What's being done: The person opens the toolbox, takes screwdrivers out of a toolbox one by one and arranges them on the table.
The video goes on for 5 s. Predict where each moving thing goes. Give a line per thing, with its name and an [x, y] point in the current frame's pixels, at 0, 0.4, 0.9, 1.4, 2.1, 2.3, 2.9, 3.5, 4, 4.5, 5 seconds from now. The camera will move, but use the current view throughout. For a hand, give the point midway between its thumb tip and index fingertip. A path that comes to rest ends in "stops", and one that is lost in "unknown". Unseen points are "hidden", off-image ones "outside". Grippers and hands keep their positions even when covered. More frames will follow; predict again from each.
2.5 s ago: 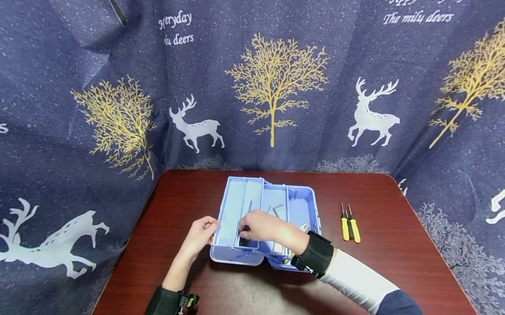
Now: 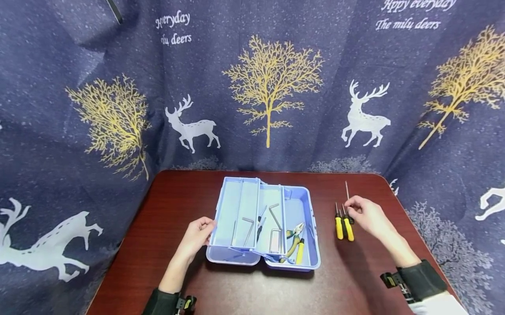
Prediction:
black-handled screwdriver: [349, 207] [359, 216] [355, 223] stops
right hand: [346, 208] [356, 216] [355, 226] [357, 224] [356, 223] [358, 219] [325, 205] [281, 220] [260, 234] stops

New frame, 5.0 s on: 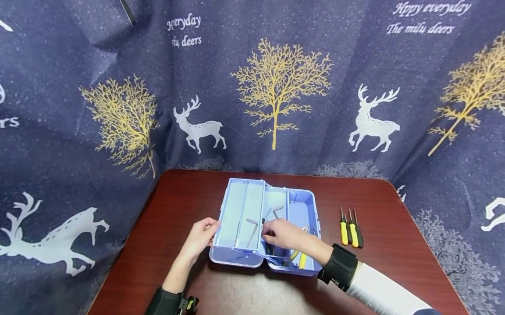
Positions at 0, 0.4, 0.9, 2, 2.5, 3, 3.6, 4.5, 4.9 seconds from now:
black-handled screwdriver: [268, 234] [271, 234] [277, 229] [355, 225] [364, 233] stops
right hand: [263, 239] [263, 238] [269, 232] [355, 224] [366, 230] [364, 231] [364, 230] [292, 208] [263, 220]

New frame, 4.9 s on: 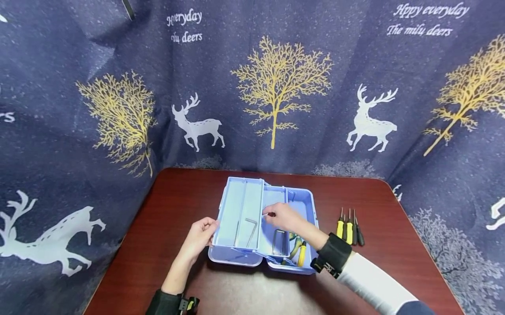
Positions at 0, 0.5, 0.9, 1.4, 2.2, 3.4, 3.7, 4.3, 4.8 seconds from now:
yellow and black screwdriver: hidden hidden hidden [266, 225] [289, 217] [367, 228] stops
right hand: [263, 219] [262, 222] [260, 222] [262, 221] [285, 210] [367, 222] stops

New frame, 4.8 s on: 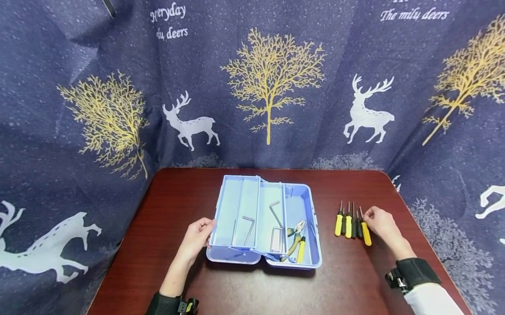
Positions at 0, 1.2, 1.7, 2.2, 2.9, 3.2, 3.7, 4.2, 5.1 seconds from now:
yellow and black screwdriver: [302, 243] [302, 243] [303, 244] [303, 246] [309, 233] [335, 221] [369, 220] stops
right hand: [366, 218] [299, 240] unknown

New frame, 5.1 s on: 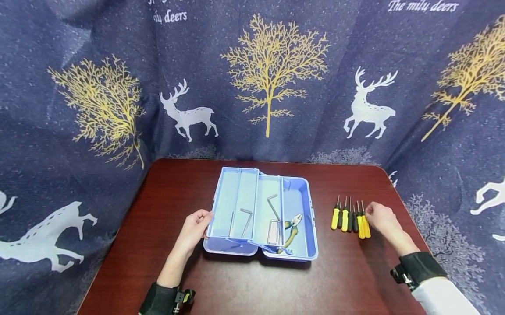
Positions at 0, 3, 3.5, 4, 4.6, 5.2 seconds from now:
black-handled screwdriver: hidden hidden hidden hidden [323, 209] [369, 211]

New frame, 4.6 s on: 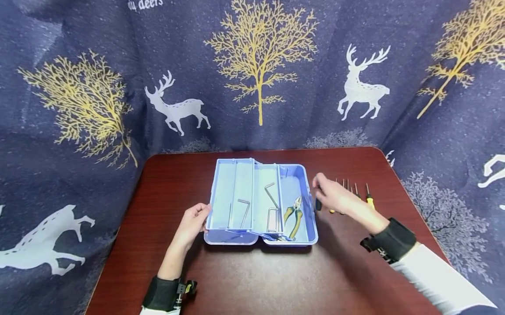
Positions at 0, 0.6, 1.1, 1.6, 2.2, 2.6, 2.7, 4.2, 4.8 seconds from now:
black-handled screwdriver: [319, 196] [367, 194] [374, 204] [368, 204] stops
right hand: [316, 189] [367, 190] [377, 199] [368, 200] [370, 195] [329, 199] [320, 203] [307, 212] [301, 213]

